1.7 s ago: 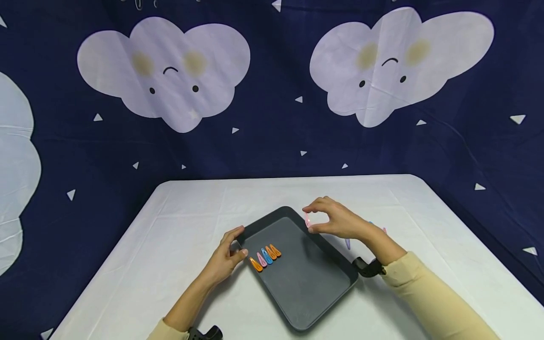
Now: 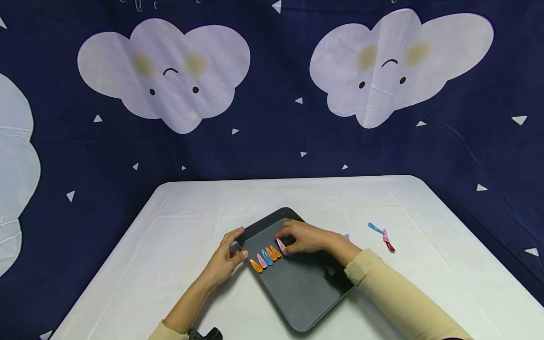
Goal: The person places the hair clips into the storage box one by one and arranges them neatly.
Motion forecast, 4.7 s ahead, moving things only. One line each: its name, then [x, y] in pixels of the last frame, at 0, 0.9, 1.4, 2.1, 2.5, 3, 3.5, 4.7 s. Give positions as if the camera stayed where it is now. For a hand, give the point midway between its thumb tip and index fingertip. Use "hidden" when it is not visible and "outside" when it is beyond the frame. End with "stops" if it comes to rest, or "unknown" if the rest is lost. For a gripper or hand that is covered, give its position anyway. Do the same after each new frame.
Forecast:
right hand: [280, 246] [278, 250] [279, 250] [282, 242] [293, 228] [319, 223] [332, 235] [349, 242]

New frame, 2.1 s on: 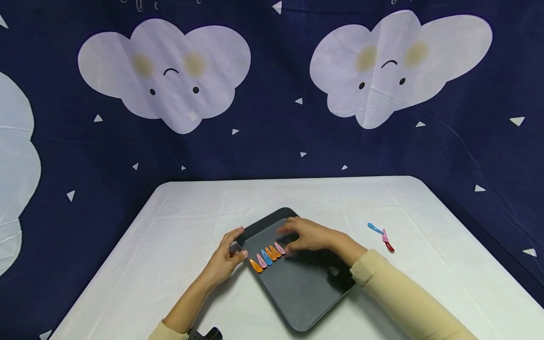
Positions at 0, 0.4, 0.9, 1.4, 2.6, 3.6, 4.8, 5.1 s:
right hand: [282, 242] [293, 229] [319, 223] [331, 235] [348, 242] stops

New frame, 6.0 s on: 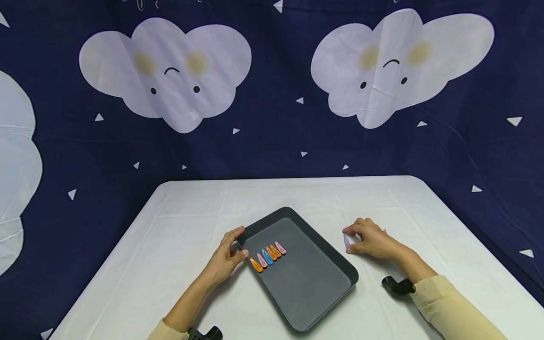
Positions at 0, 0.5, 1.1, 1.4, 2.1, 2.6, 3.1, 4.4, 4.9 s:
purple hair clip: [347, 241] [345, 238] [335, 225] [326, 222] [304, 223] [291, 228] [288, 233] [285, 245] [285, 245]
right hand: [345, 242] [344, 239] [334, 225] [326, 223] [303, 224] [289, 229] [287, 235] [283, 248] [283, 248]

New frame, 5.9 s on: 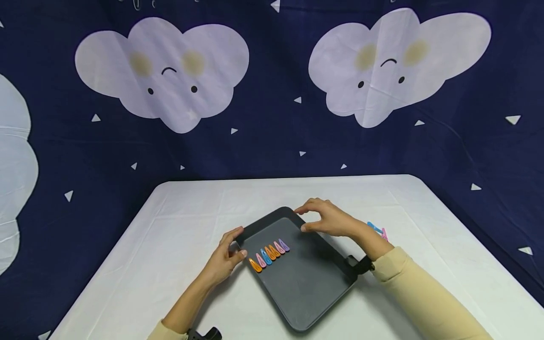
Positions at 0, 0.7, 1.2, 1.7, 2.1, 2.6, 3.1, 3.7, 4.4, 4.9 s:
right hand: [299, 221] [344, 212] [370, 219] [382, 228] stops

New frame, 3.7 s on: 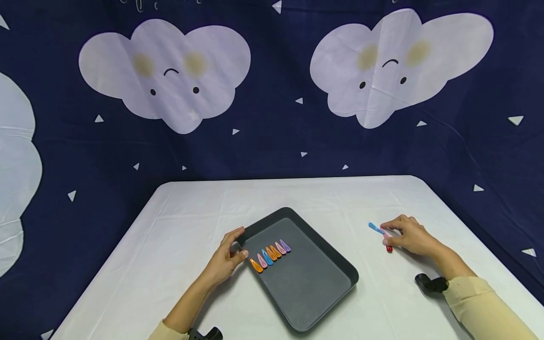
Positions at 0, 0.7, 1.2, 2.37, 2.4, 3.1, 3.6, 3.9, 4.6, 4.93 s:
bright pink hair clip: [387, 234] [385, 233] [385, 233] [358, 220] [356, 220] [324, 218] [303, 221] [296, 226] [292, 237] [290, 240]
right hand: [383, 234] [384, 233] [383, 233] [357, 220] [355, 220] [323, 218] [301, 221] [294, 226] [290, 238] [288, 241]

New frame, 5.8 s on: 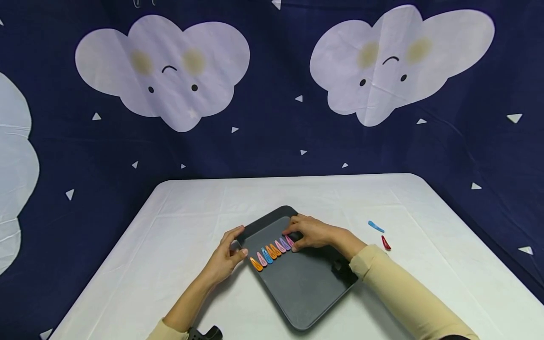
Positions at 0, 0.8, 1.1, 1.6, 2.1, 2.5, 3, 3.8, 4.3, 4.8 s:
right hand: [287, 243] [288, 241] [292, 232] [309, 222] [335, 221] [354, 225] [374, 233] [388, 243] stops

